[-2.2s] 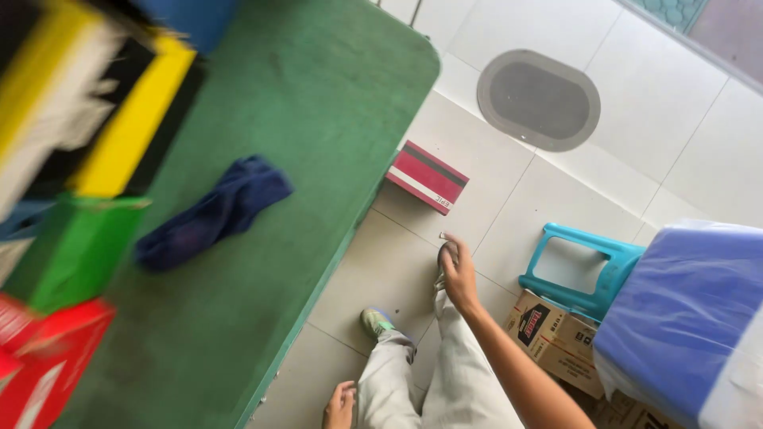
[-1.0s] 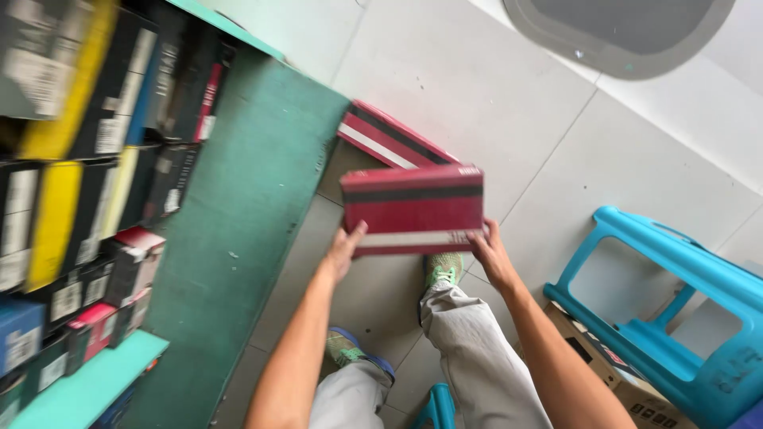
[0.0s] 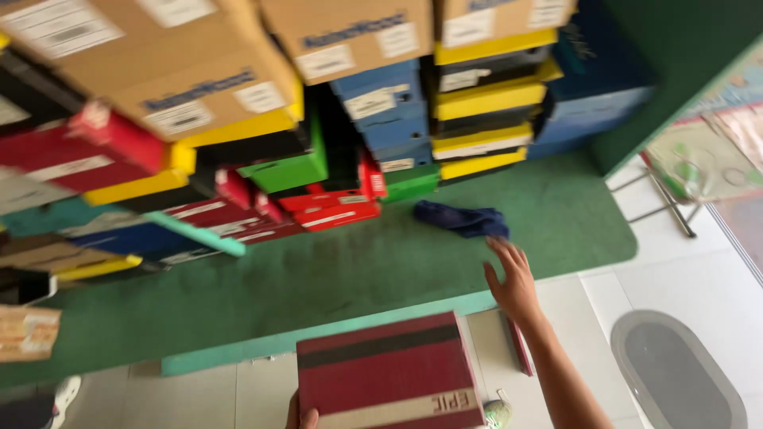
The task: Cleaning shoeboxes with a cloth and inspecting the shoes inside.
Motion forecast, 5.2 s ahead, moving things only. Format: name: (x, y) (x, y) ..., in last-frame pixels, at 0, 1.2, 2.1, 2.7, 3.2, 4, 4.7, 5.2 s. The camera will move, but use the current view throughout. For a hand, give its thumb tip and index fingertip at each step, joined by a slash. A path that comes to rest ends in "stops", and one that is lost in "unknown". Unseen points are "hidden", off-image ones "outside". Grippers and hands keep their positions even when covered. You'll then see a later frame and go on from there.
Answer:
navy blue cloth: (463, 219) (438, 252) (414, 251) (479, 248) (408, 263) (506, 260) (406, 253) (474, 259)
right hand: (490, 265)/(491, 241) (409, 270)/(403, 238) (412, 278)/(422, 231) (432, 265)/(442, 248) (389, 291)/(378, 255) (490, 262)/(498, 223) (390, 273)/(375, 235) (459, 255)/(465, 211)

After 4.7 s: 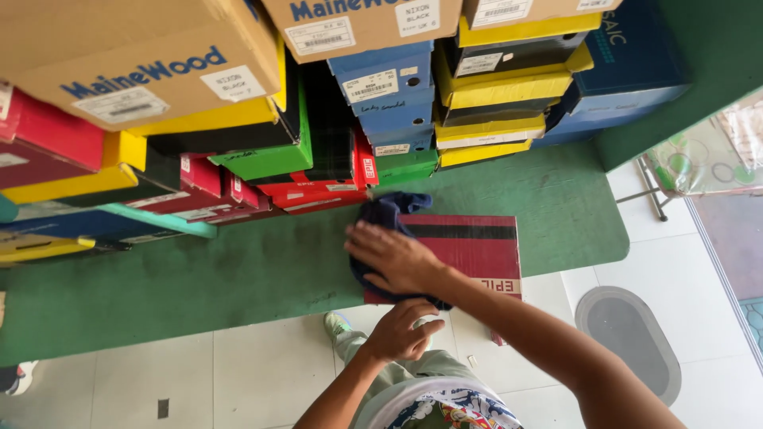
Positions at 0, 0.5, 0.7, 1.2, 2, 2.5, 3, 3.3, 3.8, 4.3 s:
maroon EPIC shoebox: (446, 261) (436, 268) (444, 267) (445, 271) (438, 270) (424, 248) (433, 259) stops
maroon EPIC shoebox lid: (446, 259) (436, 266) (444, 265) (445, 269) (438, 267) (424, 246) (436, 257) stops
navy blue cloth: (387, 244) (459, 255) (506, 260) (395, 237) (497, 249) (490, 256) (481, 275) (477, 211) (456, 300) (451, 309)
left hand: (425, 329)/(439, 322) (401, 314)/(413, 301) (422, 303)/(423, 288) (428, 299)/(425, 286) (420, 295)/(419, 283) (404, 234)/(387, 208) (405, 252)/(389, 228) (400, 257)/(391, 245) (365, 270)/(378, 255) (367, 277)/(389, 249)
right hand: (371, 270)/(355, 229) (445, 254)/(455, 208) (494, 260)/(515, 219) (355, 221)/(378, 230) (491, 227)/(486, 224) (499, 237)/(515, 226) (462, 282)/(474, 264) (464, 200)/(474, 189) (426, 354)/(427, 305) (412, 367)/(400, 359)

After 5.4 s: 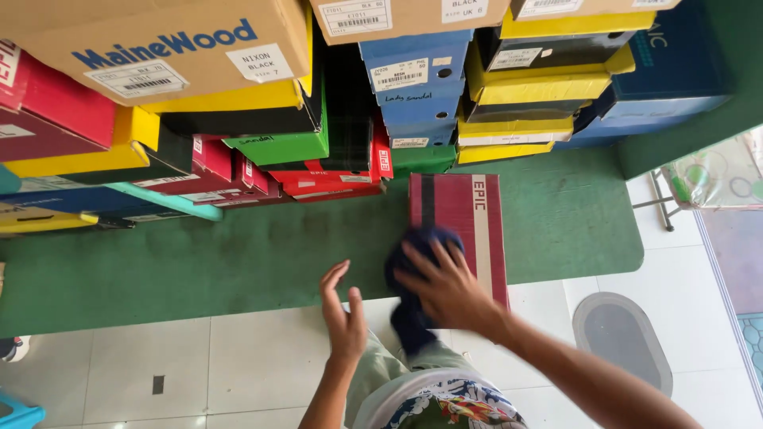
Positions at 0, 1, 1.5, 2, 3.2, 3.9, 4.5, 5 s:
maroon EPIC shoebox: (457, 248) (474, 244) (490, 255) (479, 236) (482, 228) stops
maroon EPIC shoebox lid: (457, 245) (477, 242) (493, 252) (482, 223) (324, 320) (340, 309) (337, 267) (337, 267)
navy blue cloth: (420, 276) (546, 270) (470, 235) (552, 255) (268, 293) (309, 299) (616, 290) (618, 172)
pink patterned tissue paper: hidden hidden hidden hidden (473, 227) (473, 227) (473, 227) (512, 192)
left hand: (359, 288)/(351, 267) (520, 353)/(521, 340) (398, 255)/(406, 249) (416, 262)/(406, 251) (297, 351)/(295, 316) (296, 324)/(299, 304) (402, 279)/(413, 254) (454, 190)/(456, 179)
right hand: (427, 295)/(401, 265) (520, 265)/(548, 238) (450, 284)/(461, 247) (561, 267)/(557, 252) (311, 303)/(311, 279) (336, 294)/(339, 279) (656, 292)/(613, 274) (597, 219)/(601, 205)

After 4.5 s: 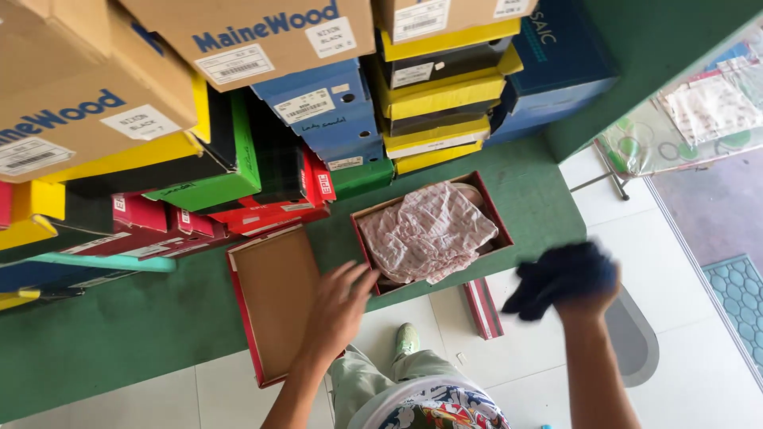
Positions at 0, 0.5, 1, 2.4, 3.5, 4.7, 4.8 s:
navy blue cloth: (558, 278) (536, 172) (536, 172) (536, 172) (536, 172) (356, 396) (365, 377)
pink patterned tissue paper: (429, 231) (456, 193) (433, 160) (463, 175) (428, 206) stops
pink knit slip-on shoe: hidden (428, 223) (429, 216) (549, 235) (392, 305) (357, 401) (347, 420)
left hand: (363, 295)/(370, 270) (402, 200)/(402, 189) (384, 185)/(380, 168) (413, 216)/(432, 200) (366, 311)/(393, 292) (335, 396)/(352, 384) (329, 401)/(354, 369)
right hand: (605, 266)/(565, 255) (541, 207)/(543, 193) (450, 229)/(426, 211) (557, 249)/(587, 243) (515, 217)/(508, 216) (375, 402)/(373, 376) (374, 395)/(372, 369)

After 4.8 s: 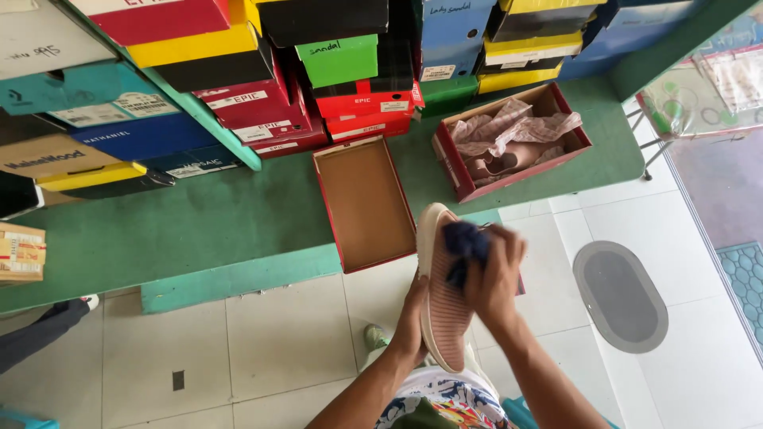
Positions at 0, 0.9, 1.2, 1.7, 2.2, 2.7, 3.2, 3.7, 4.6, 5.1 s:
navy blue cloth: (466, 248) (497, 265) (534, 213) (488, 238) (443, 195) (404, 206) (406, 178) (404, 258) (380, 236) (495, 241)
pink knit slip-on shoe: (446, 287) (470, 250) (473, 258) (418, 233) (415, 257) (407, 293) (391, 260) (375, 213) (360, 247) (440, 273)
left hand: (422, 278)/(438, 260) (437, 248)/(471, 244) (437, 249)/(472, 243) (382, 237)/(411, 225) (390, 247)/(408, 232) (401, 270)/(407, 249) (357, 256)/(390, 247) (309, 237)/(330, 202) (357, 265)/(373, 244) (438, 270)/(451, 263)
right hand: (466, 273)/(470, 245) (506, 285)/(510, 267) (535, 208)/(535, 188) (493, 221)/(489, 208) (424, 265)/(423, 250) (406, 250)/(392, 234) (413, 194)/(403, 184) (385, 291)/(402, 242) (397, 263)/(391, 226) (477, 268)/(486, 244)

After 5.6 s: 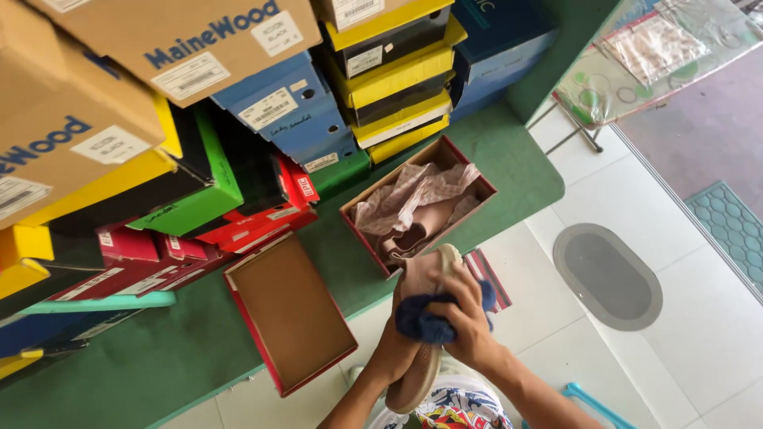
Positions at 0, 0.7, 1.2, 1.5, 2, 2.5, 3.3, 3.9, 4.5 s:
maroon EPIC shoebox lid: (290, 312) (290, 312) (290, 312) (290, 312) (290, 312) (290, 312) (290, 312) (298, 309) (423, 293)
navy blue cloth: (429, 317) (456, 233) (514, 227) (535, 264) (506, 256) (508, 209) (469, 200) (470, 201) (526, 289)
pink knit slip-on shoe: (426, 324) (446, 311) (434, 190) (423, 193) (431, 195) (437, 192) (405, 217) (419, 199) (404, 201)
left hand: (433, 317)/(407, 273) (454, 305)/(426, 257) (435, 203)/(430, 151) (425, 195)/(420, 161) (421, 204)/(411, 178) (431, 223)/(427, 201) (412, 290)/(426, 271) (337, 367)/(333, 354) (353, 334)/(355, 326)
right hand: (442, 308)/(442, 291) (462, 244)/(458, 225) (518, 201)/(503, 207) (541, 234)/(527, 234) (507, 229)/(499, 236) (502, 190)/(503, 159) (453, 212)/(425, 181) (444, 219)/(429, 191) (541, 228)/(510, 233)

